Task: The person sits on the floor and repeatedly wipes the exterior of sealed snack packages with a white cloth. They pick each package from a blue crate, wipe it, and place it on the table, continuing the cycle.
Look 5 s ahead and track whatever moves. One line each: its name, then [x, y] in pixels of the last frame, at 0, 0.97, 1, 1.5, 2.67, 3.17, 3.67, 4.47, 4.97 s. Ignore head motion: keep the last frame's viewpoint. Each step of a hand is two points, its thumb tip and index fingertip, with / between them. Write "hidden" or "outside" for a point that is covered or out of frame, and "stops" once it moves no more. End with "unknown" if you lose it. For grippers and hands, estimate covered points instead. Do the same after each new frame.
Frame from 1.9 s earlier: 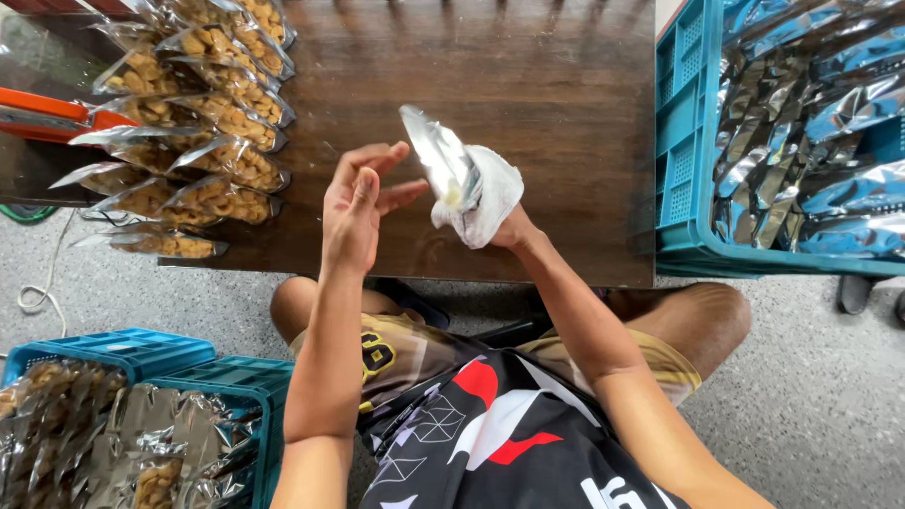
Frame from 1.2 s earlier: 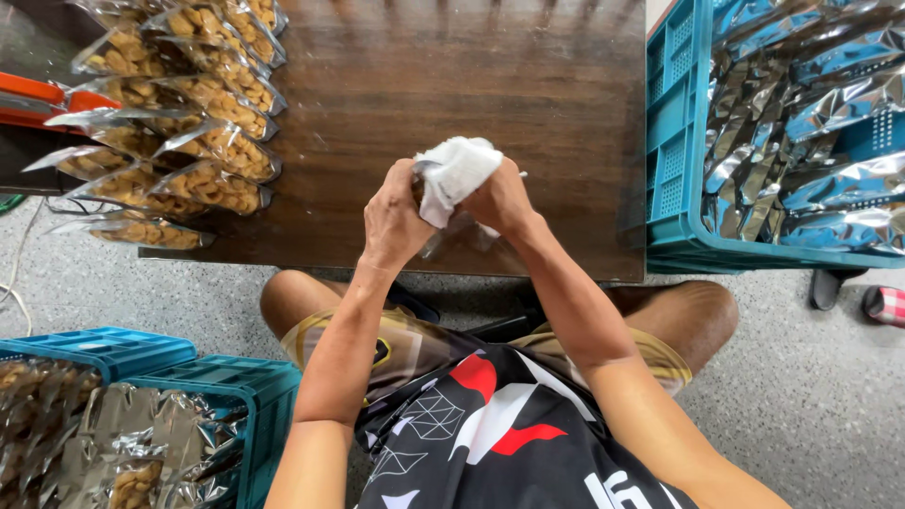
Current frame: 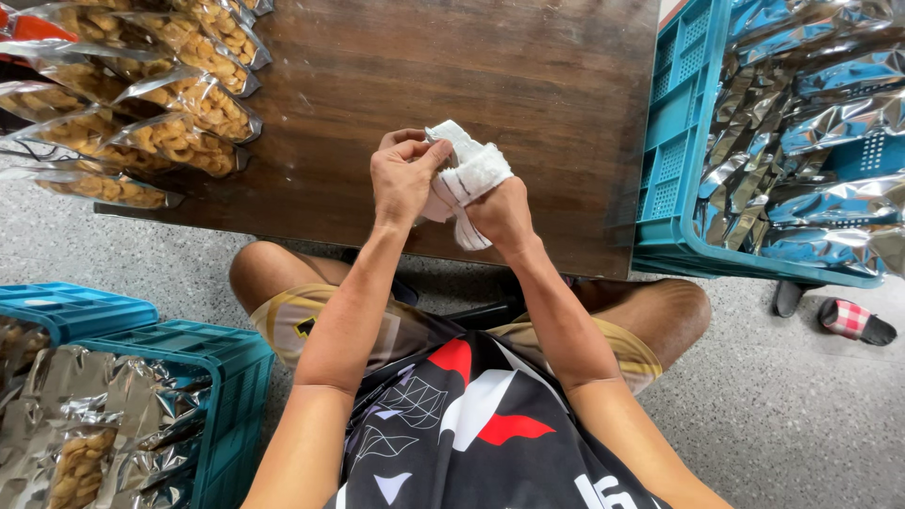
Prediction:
white cloth: [470, 173] [476, 164] [478, 164] [389, 149] [742, 218] [771, 269] [774, 238] [539, 132] [528, 147]
foil snack pouch: [431, 177] [402, 185] [402, 186] [342, 177] [190, 185] stops
foil snack pouch: [837, 202] [837, 202] [837, 202] [837, 202] [837, 202] [795, 173] [754, 143] [448, 130] [449, 144]
left hand: [448, 147]/[445, 149] [462, 158]/[453, 164] [460, 157]/[452, 162] [377, 189]/[319, 156] [700, 128]/[712, 117] unknown
right hand: [460, 193]/[461, 172] [481, 166]/[479, 155] [481, 166]/[479, 156] [387, 175]/[371, 153] [761, 170]/[755, 153] [779, 234]/[773, 227] [766, 209]/[766, 200] [471, 163]/[489, 118] [479, 189]/[497, 135]

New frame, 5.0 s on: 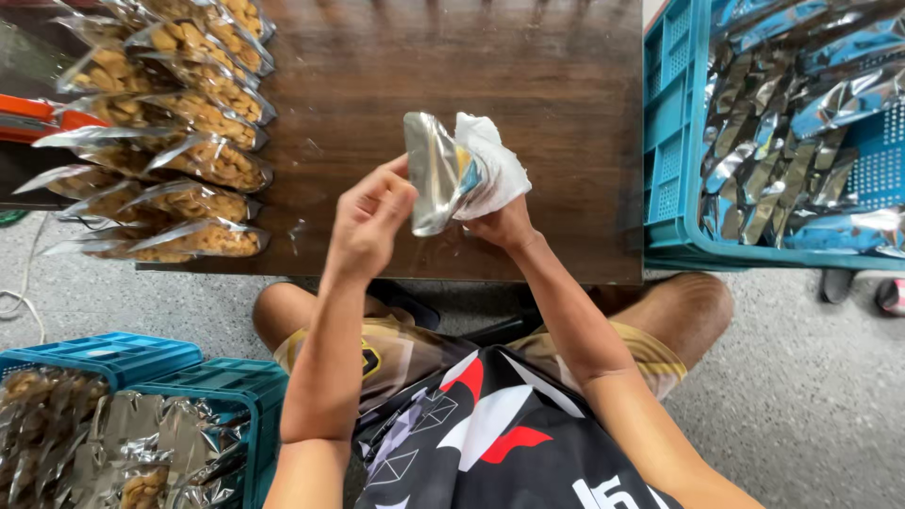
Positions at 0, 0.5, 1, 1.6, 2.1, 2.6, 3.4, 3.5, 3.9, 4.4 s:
white cloth: [492, 167] [493, 200] [450, 188] [472, 222] [462, 224] [487, 235] [452, 210] [441, 200] [492, 148] [544, 165]
foil snack pouch: [438, 173] [429, 202] [428, 216] [422, 211] [433, 213] [421, 220] [413, 195] [413, 181] [343, 43] [295, 7]
left hand: [407, 192]/[412, 189] [442, 211]/[417, 179] [458, 226]/[441, 195] [454, 175]/[443, 188] [454, 178]/[447, 185] [485, 195]/[477, 193] [419, 212]/[378, 169] [416, 209]/[373, 163] [351, 61]/[314, 34] [302, 28]/[274, 31]
right hand: [454, 211]/[462, 160] [490, 205]/[492, 183] [451, 194]/[453, 180] [482, 198]/[473, 183] [468, 210]/[477, 193] [487, 197]/[488, 186] [450, 173]/[450, 163] [438, 165]/[435, 149] [575, 103]/[561, 94] [613, 150]/[592, 121]

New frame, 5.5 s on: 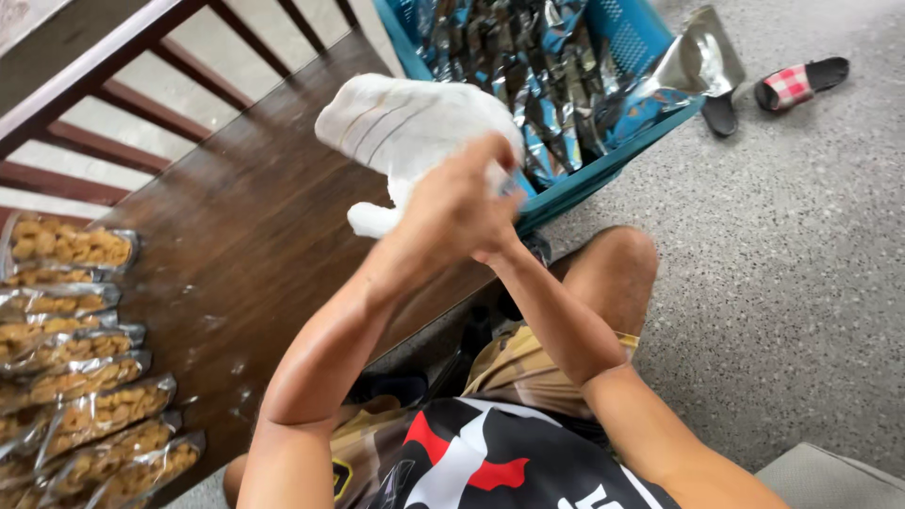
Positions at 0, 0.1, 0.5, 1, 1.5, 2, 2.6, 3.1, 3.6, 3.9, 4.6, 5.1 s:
white cloth: [410, 130] [473, 132] [617, 199] [590, 168] [348, 234] [279, 299] [337, 296] [318, 271] [334, 270] [358, 281] [337, 298] [347, 271]
foil snack pouch: [676, 82] [676, 82] [699, 114] [602, 65] [307, 216] [263, 283] [276, 274] [283, 323] [301, 320] [296, 306] [267, 319] [258, 334]
left hand: [518, 191]/[505, 160] [574, 229]/[562, 222] [705, 80]/[798, 48] [588, 67]/[563, 71] [296, 250]/[305, 251] [225, 317]/[243, 310] [211, 332]/[190, 293] [294, 327]/[258, 312] [318, 315]/[304, 297] [259, 290]/[222, 278] [281, 282]/[287, 293] [295, 279]/[301, 287]
right hand: [466, 183]/[455, 170] [502, 169]/[494, 152] [604, 153]/[599, 141] [580, 144]/[576, 139] [288, 262]/[292, 242] [220, 330]/[212, 277] [296, 325]/[275, 282] [301, 306]/[282, 267] [311, 294]/[292, 262] [341, 291]/[327, 264] [309, 317]/[291, 291] [334, 281]/[320, 269]

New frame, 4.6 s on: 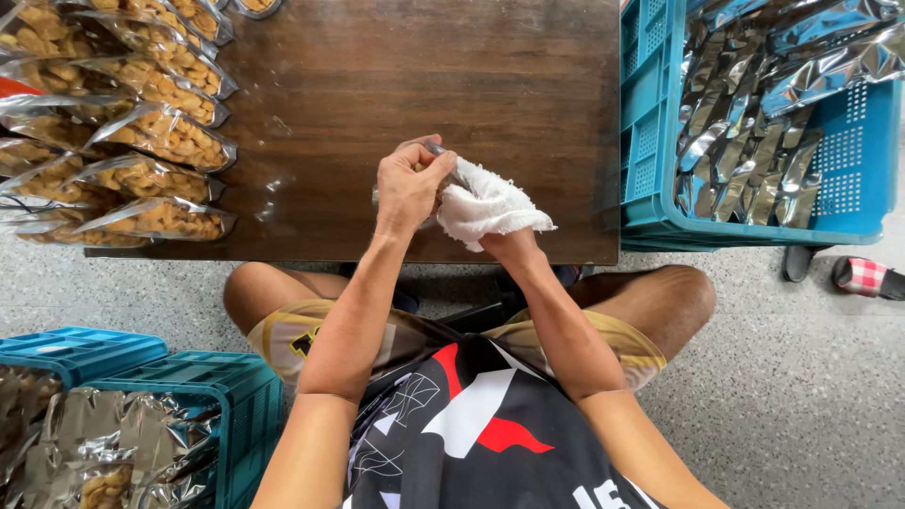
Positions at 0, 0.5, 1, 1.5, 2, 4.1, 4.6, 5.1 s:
white cloth: [488, 206] [497, 189] [492, 211] [480, 193] [464, 174] [687, 150] [511, 121] [448, 143]
foil snack pouch: [424, 181] [416, 188] [411, 198] [415, 176] [320, 105] [233, 6] stops
foil snack pouch: hidden hidden hidden hidden hidden outside [445, 135] [406, 136]
left hand: [451, 158]/[445, 171] [467, 165]/[459, 175] [463, 166]/[453, 174] [433, 188]/[412, 160] [339, 117]/[299, 93] outside [427, 86]/[427, 111] [394, 104]/[399, 130]
right hand: [453, 205]/[451, 172] [477, 190]/[477, 171] [473, 207]/[468, 196] [466, 199]/[459, 182] [472, 169]/[460, 158] [653, 150]/[661, 121] [436, 162]/[459, 99] [408, 177]/[414, 135]

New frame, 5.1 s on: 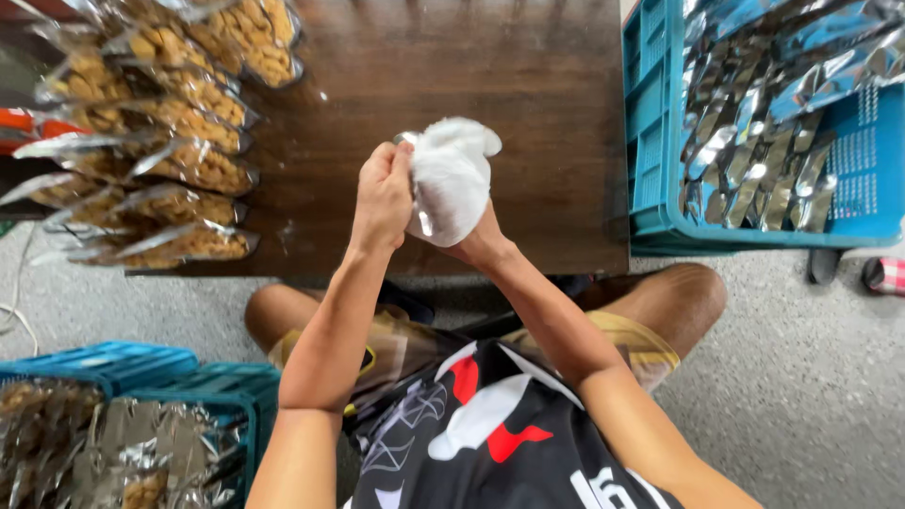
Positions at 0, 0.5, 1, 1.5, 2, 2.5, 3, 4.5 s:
white cloth: [452, 181] [452, 231] [461, 162] [458, 173] [476, 222] [468, 223] [471, 225] [386, 171]
foil snack pouch: [414, 177] [428, 193] [416, 213] [435, 217] [435, 211] [425, 214] [422, 219] [337, 174]
left hand: [402, 149]/[408, 172] [396, 196]/[388, 152] [451, 216]/[400, 189] [468, 226]/[423, 192] [435, 180]/[412, 180] [433, 176]/[435, 185] [450, 180]/[443, 189] [368, 175]/[326, 160]
right hand: [417, 213]/[421, 176] [440, 250]/[433, 195] [434, 191]/[438, 170] [446, 193]/[444, 184] [477, 197]/[473, 202] [470, 211]/[466, 212] [470, 202]/[470, 202] [376, 178]/[384, 174]

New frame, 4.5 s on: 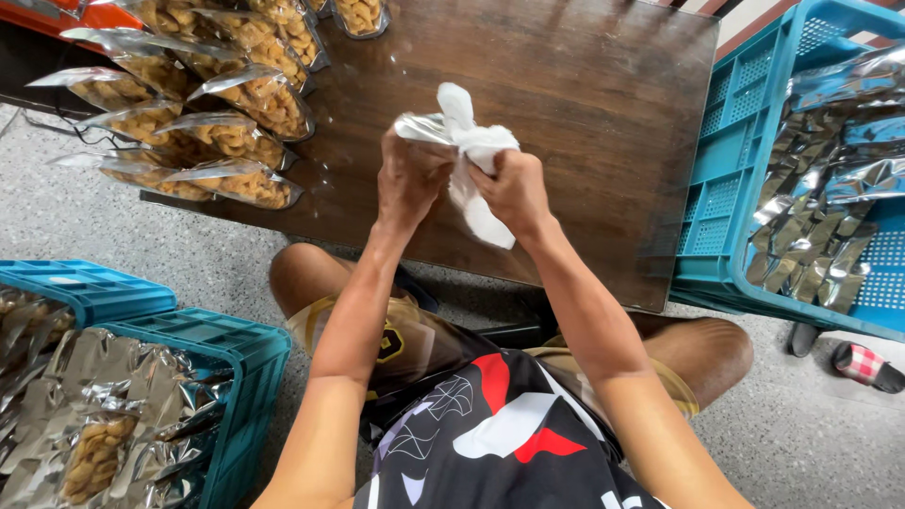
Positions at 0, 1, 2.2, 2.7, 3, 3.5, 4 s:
white cloth: [478, 158] [599, 164] [853, 257] [828, 267] [843, 284] [890, 266] [789, 170]
foil snack pouch: [424, 146] [355, 21] stops
foil snack pouch: hidden hidden hidden hidden outside outside [781, 135]
blue plastic crate of foil pouches: [827, 170] [827, 170] [850, 218] [863, 211] stops
left hand: [454, 156]/[417, 128] [508, 141]/[508, 145] [754, 252]/[738, 236] [875, 135]/outside [901, 118]/outside outside/[904, 130] [755, 147]/[733, 159]
right hand: [467, 162]/[475, 160] [689, 156]/[635, 131] outside outside/[884, 235] outside/[879, 233] [897, 235]/outside [687, 164]/[719, 135]

